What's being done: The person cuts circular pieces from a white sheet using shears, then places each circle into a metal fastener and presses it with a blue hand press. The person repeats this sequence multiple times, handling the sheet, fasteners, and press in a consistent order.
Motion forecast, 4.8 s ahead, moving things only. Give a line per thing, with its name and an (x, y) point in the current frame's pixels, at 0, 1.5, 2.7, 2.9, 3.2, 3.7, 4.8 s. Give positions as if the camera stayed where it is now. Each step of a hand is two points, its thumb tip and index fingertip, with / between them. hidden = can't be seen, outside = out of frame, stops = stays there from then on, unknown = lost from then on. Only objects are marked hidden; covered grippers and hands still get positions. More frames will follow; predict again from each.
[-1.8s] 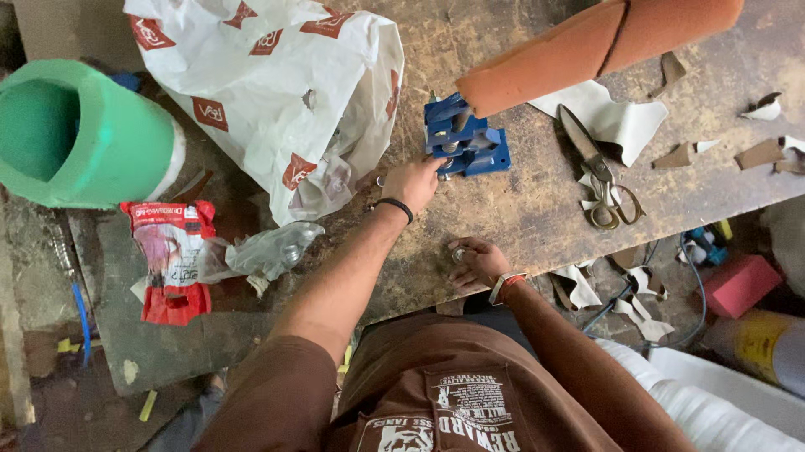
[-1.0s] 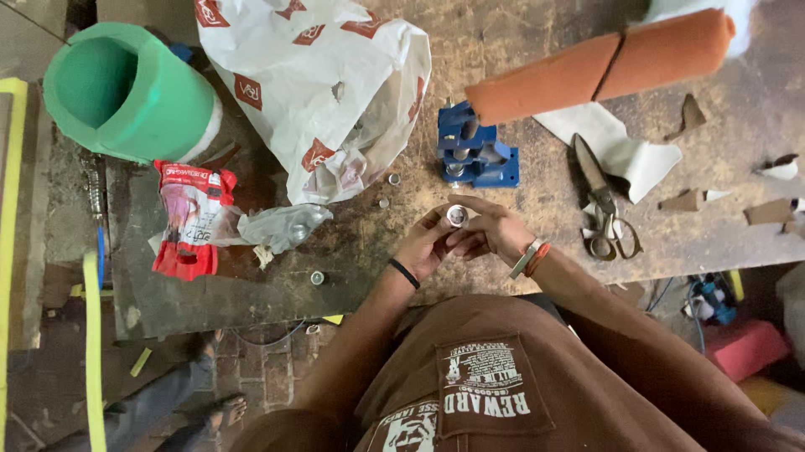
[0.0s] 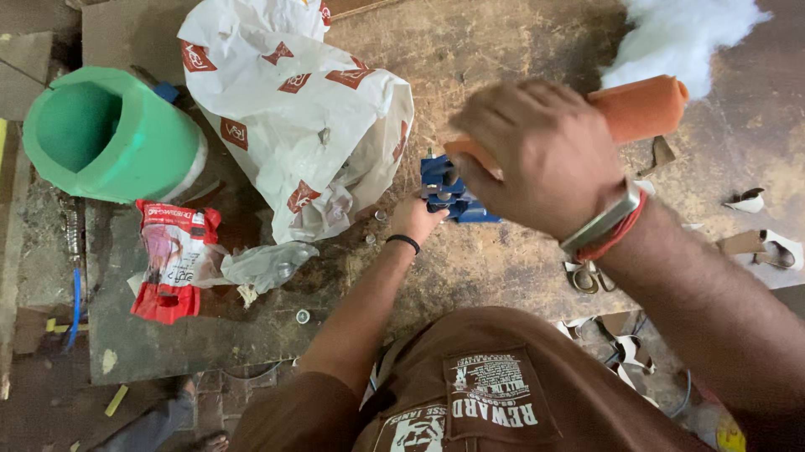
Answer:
round metal die cup: hidden hidden (372, 268) (360, 281) (379, 268) (394, 268) (394, 267)
left hand: (447, 213)/(436, 197) (444, 213)/(431, 197) (370, 261)/(384, 262) (357, 274)/(372, 274) (375, 264)/(390, 262) (402, 265)/(408, 260) (406, 263)/(409, 257)
right hand: (452, 147)/(467, 130) (518, 141)/(520, 160) (425, 318)/(410, 294) (415, 304)/(406, 298) (409, 266)/(408, 252) (407, 278)/(411, 269) (414, 275)/(415, 260)

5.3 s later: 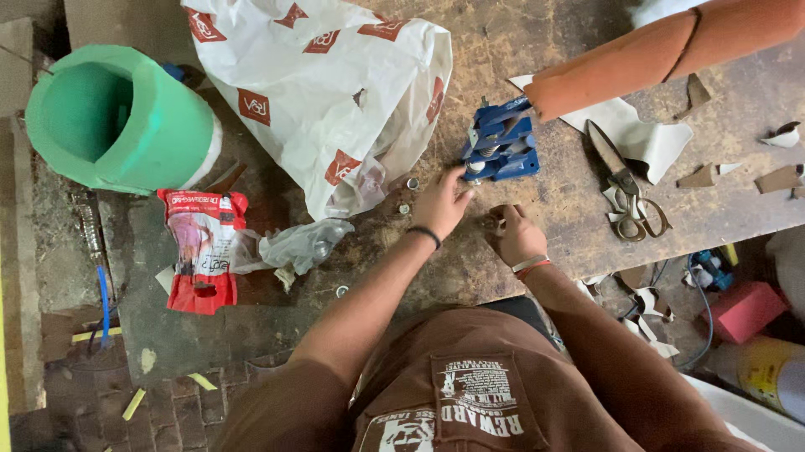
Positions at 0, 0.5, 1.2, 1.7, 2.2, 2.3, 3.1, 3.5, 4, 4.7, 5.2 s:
large metal shears: (625, 186) (625, 186) (625, 186) (620, 177) (613, 174) (618, 180) (670, 239) (678, 242) (666, 237) (626, 239) (613, 245)
long white sheet: (625, 129) (625, 129) (625, 129) (625, 129) (625, 129) (625, 129) (601, 141) (604, 141) (601, 142) (594, 171) (601, 168)
small round covered button: (473, 168) (429, 208) (332, 295) (335, 302) stops
left hand: (475, 192)/(464, 170) (426, 207)/(422, 200) (321, 286)/(314, 289) (377, 235)/(378, 234) (557, 191)/(557, 189) (566, 172)/(564, 170) (583, 213)/(575, 212) (587, 213)/(576, 209) (558, 220)/(552, 221) (550, 252)/(513, 249) (553, 255)/(516, 253)
right hand: (484, 231)/(494, 210) (509, 245)/(509, 233) (473, 264)/(471, 254) (609, 223)/(616, 205) (601, 206)/(609, 188) (606, 212)/(612, 201) (652, 279)/(650, 295) (657, 276)/(659, 296) (669, 277)/(669, 291) (652, 260)/(646, 256) (645, 264)/(639, 259)

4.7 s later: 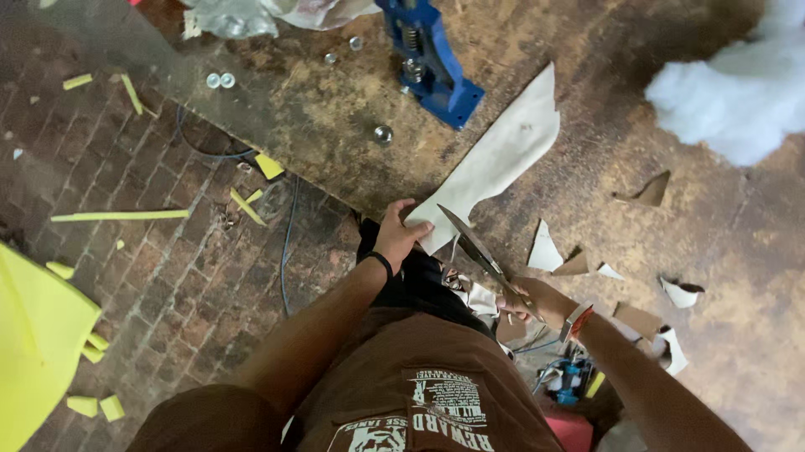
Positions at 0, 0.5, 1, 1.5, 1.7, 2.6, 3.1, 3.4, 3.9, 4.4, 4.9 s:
large metal shears: (488, 261) (476, 257) (471, 241) (475, 230) (460, 225) (450, 288) (483, 346) (471, 311) (457, 296) (455, 297) (444, 304)
long white sheet: (493, 161) (496, 158) (505, 146) stops
small white cut piece with brown back: hidden hidden (422, 221) (433, 149) (443, 146) (453, 219) (485, 278) (471, 246) (465, 202) (468, 204) (456, 224)
left hand: (431, 224)/(413, 201) (431, 227)/(412, 206) (421, 218)/(410, 203) (430, 151)/(430, 132) (444, 150)/(446, 136) (454, 213)/(461, 207) (486, 281)/(496, 265) (474, 246)/(481, 234) (466, 202)/(477, 184) (467, 228)/(479, 181) (456, 248)/(470, 199)
right hand: (498, 302)/(503, 301) (490, 300)/(496, 299) (481, 284)/(485, 286) (457, 289)/(463, 281) (430, 282)/(440, 277) (395, 333)/(410, 323) (426, 375)/(444, 375) (414, 342)/(432, 352) (406, 332)/(420, 344) (400, 341)/(415, 339) (387, 341)/(410, 340)

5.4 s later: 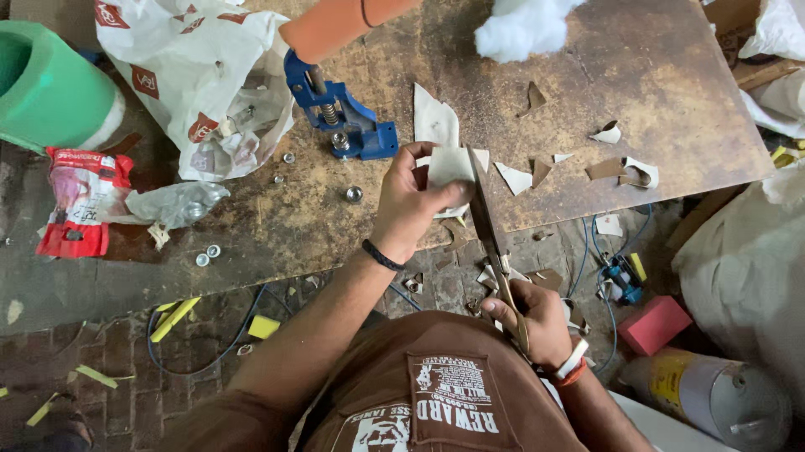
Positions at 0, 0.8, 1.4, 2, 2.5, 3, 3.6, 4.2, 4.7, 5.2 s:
large metal shears: (492, 245) (498, 241) (497, 243) (498, 238) (497, 238) (500, 243) (490, 250) (492, 251) (495, 247) (502, 260)
small white cut piece with brown back: (452, 176) (465, 180) (464, 192) (460, 181) (456, 180) (463, 195) (451, 189) (450, 193) stops
left hand: (461, 184)/(440, 150) (468, 192)/(446, 165) (469, 195)/(449, 164) (465, 186)/(443, 158) (455, 178)/(454, 175) (467, 194)/(466, 190) (454, 187)/(458, 185) (458, 190)/(458, 186) (460, 193)/(463, 188) (464, 196)/(466, 191)
right hand: (484, 303)/(493, 302) (488, 313)/(495, 303) (489, 307)/(491, 295) (490, 303)/(495, 296) (491, 308)/(496, 302) (494, 311)/(502, 311) (494, 320)/(494, 308) (496, 317)/(508, 315) (497, 320)/(502, 314) (506, 324)/(520, 329)

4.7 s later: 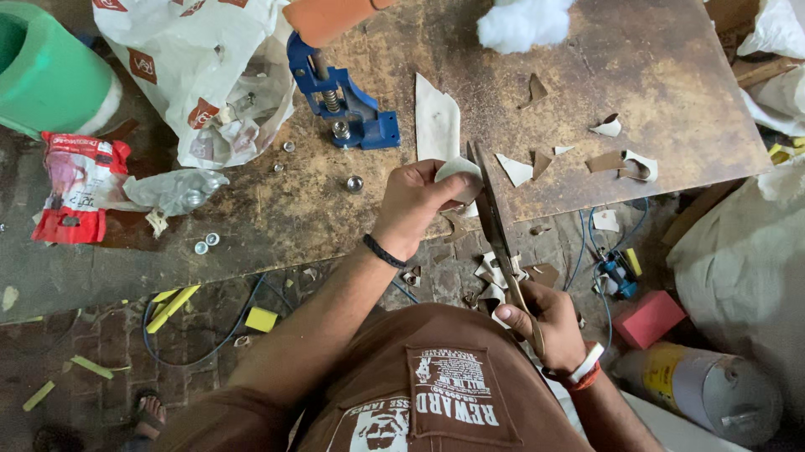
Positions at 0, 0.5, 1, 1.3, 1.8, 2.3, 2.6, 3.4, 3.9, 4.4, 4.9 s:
large metal shears: (497, 236) (503, 249) (502, 211) (496, 174) stops
small white cut piece with brown back: (458, 180) (457, 184) (365, 206) (325, 220) (343, 215) (353, 218) stops
round metal die cup: (353, 183) (353, 183) (353, 183) (353, 183) (349, 197) (341, 206) (340, 208) hidden hidden hidden hidden
small metal fastener cap: (288, 147) (288, 147) (288, 147) (288, 147) (288, 147) (288, 147) (288, 147) (292, 158) (313, 194) stops
left hand: (463, 181)/(465, 177) (467, 185)/(468, 180) (358, 210)/(365, 206) (330, 220)/(326, 206) (337, 214)/(340, 215) (349, 217)/(347, 217) (345, 216)/(342, 214) (307, 162)/(304, 159) (317, 194)/(316, 192) (350, 215)/(346, 210) (355, 217)/(355, 208)
right hand: (498, 309)/(502, 304) (506, 314)/(520, 319) (498, 232)/(505, 250) (483, 211)/(496, 199) (359, 221)/(357, 198) (361, 224)/(366, 212) (363, 218)/(367, 216) (368, 221)/(372, 220) (362, 218)/(367, 218) stops

